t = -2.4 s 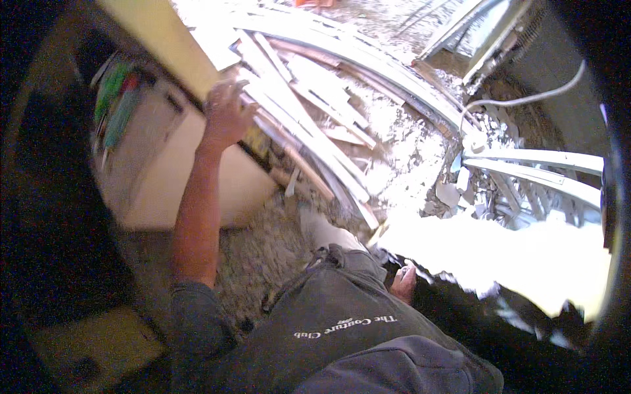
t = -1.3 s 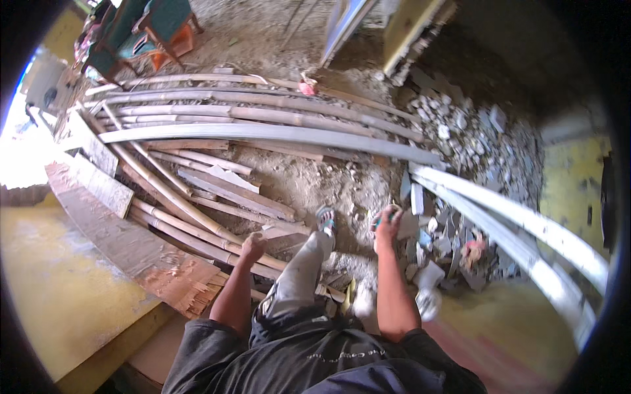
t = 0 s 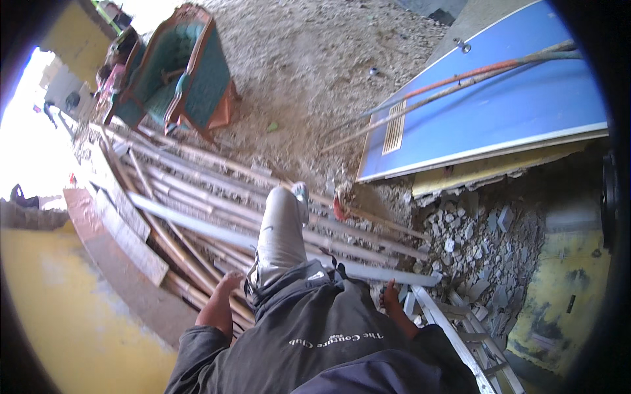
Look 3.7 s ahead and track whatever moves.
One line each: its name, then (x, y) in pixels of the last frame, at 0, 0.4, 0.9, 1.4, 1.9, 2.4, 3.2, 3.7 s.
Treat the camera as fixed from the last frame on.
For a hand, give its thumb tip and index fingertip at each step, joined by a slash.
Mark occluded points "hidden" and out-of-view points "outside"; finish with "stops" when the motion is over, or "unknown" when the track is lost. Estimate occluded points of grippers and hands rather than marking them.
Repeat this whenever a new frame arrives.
turquoise lighter: (383, 294) (331, 148) (360, 100) (382, 62) (401, 90) (412, 108) (413, 117) (421, 111)
left hand: (245, 278)/(243, 274) (229, 162)/(228, 162) (304, 70)/(303, 72) (320, 35)/(318, 37) (387, 49)/(388, 50) (405, 91)/(407, 92) (411, 95)/(409, 94) (414, 93)/(412, 93)
right hand: (392, 278)/(383, 290) (335, 135)/(332, 148) (363, 82)/(360, 91) (391, 57)/(383, 63) (395, 70)/(388, 72) (417, 107)/(411, 110) (419, 121)/(413, 118) (424, 117)/(419, 113)

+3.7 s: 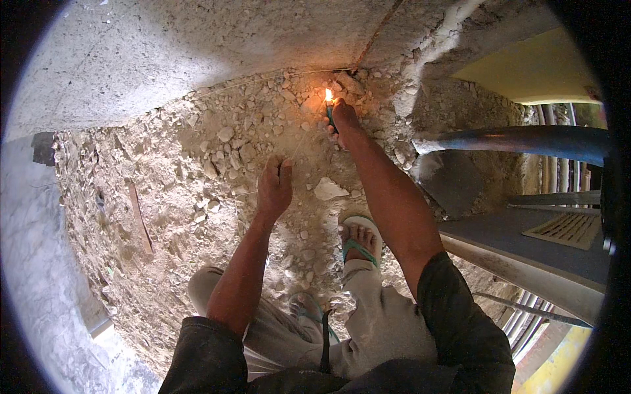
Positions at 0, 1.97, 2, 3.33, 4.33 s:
turquoise lighter: (329, 110) (297, 203) (297, 204) (277, 249) (277, 249)
thin white string: (298, 146) (231, 219) (227, 222) (169, 346) hidden
left hand: (288, 161)/(285, 164) (167, 178)/(174, 185) (165, 182)/(172, 189) (142, 343)/(151, 339) (150, 331)/(128, 322)
right hand: (337, 98)/(326, 114) (296, 182)/(303, 170) (292, 187)/(298, 175) (115, 302)/(115, 291) (131, 318)/(127, 323)

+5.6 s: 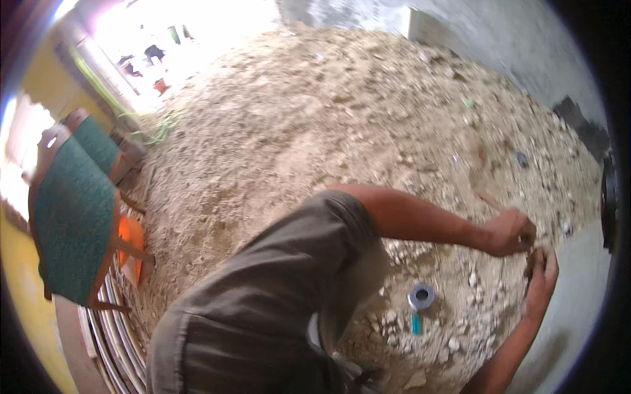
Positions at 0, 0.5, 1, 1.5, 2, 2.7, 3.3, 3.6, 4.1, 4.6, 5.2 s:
thin white string: hidden (536, 232) (532, 224) (530, 228) (530, 238) (516, 380) outside outside outside stops
left hand: (518, 250)/(519, 243) (529, 228)/(524, 236) (528, 216)/(521, 222) (529, 223)/(523, 231) (524, 238)/(521, 237) (531, 388)/(528, 383) unknown
right hand: (536, 248)/(530, 256) (540, 241)/(536, 244) (533, 234)/(536, 232) (531, 237)/(535, 236) (532, 249)/(531, 253) outside unknown

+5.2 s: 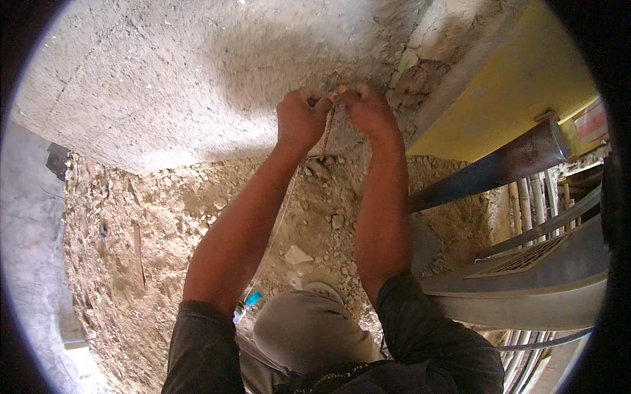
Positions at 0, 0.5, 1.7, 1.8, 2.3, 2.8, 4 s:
thin white string: (288, 197) (292, 190) (325, 146) (298, 185) (294, 185) (295, 188) (300, 183)
right hand: (341, 89)/(345, 97) (343, 93)/(342, 87) (340, 102)/(341, 103) (341, 100)/(342, 100) (341, 101)/(343, 101) (341, 100)/(342, 100) (338, 117)/(340, 117)

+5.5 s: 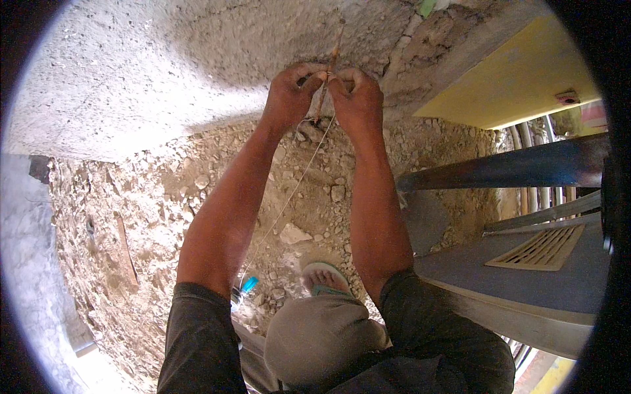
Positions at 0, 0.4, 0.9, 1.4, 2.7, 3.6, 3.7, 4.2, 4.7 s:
left hand: (324, 74)/(323, 71) (324, 79)/(324, 75) (325, 81)/(325, 75) (324, 83)/(324, 78) (324, 88)/(325, 87) (324, 86)/(319, 87) stops
right hand: (330, 81)/(339, 83) (329, 89)/(337, 87) (332, 85)/(338, 85) (332, 92)/(338, 92) (329, 96)/(337, 96) (330, 97)/(334, 95) (330, 98)/(334, 96) (325, 102)/(336, 90) (331, 101)/(345, 90)

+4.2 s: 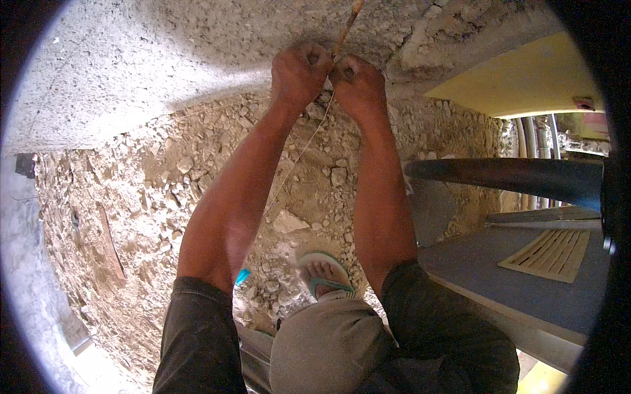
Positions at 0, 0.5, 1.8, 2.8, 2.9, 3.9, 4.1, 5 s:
thin white string: (308, 145) (302, 139) (306, 131) (307, 130) (306, 130) (320, 99) (327, 102) (327, 105)
left hand: (326, 56)/(321, 57) (326, 59)/(317, 58) (326, 59)/(325, 58) (323, 63)/(318, 63) (322, 63)/(318, 64) (320, 74)/(314, 81) (317, 76)/(310, 80) (317, 83)/(311, 86)
right hand: (328, 74)/(340, 62) (335, 73)/(350, 62) (333, 69)/(338, 70) (335, 67)/(334, 76) (335, 68)/(335, 77) (329, 78)/(329, 84) (326, 83)/(326, 89) (328, 80)/(335, 79)

